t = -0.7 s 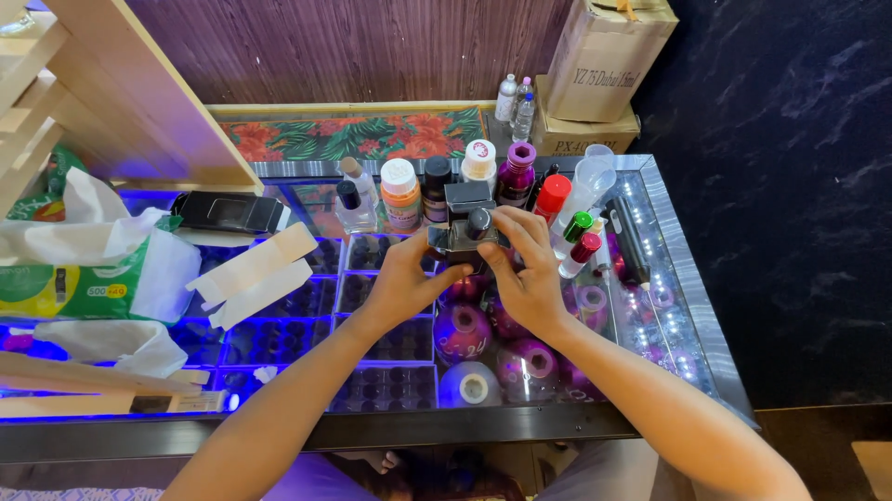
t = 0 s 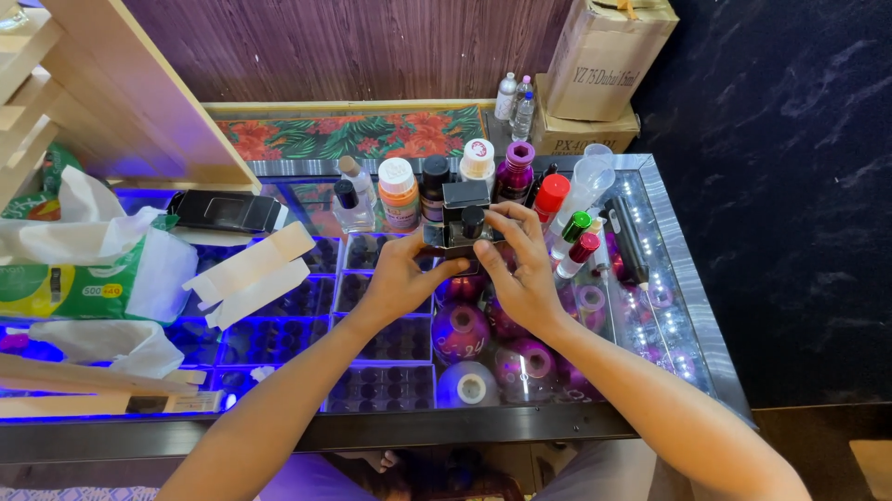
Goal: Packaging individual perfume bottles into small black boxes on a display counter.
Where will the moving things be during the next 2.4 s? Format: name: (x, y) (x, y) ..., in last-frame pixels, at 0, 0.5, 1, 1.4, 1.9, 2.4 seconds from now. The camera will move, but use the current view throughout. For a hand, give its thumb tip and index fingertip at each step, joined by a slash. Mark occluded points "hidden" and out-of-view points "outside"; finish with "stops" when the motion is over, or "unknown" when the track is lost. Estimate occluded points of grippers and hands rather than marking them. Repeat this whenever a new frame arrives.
left hand: (469, 262)/(464, 243) (468, 261)/(465, 243) (465, 261)/(448, 221) (444, 250)/(449, 233) stops
right hand: (486, 241)/(481, 211) (503, 243)/(484, 236) (501, 239)/(484, 224) (503, 235)/(503, 218) (502, 239)/(483, 233) (491, 238)/(480, 234)

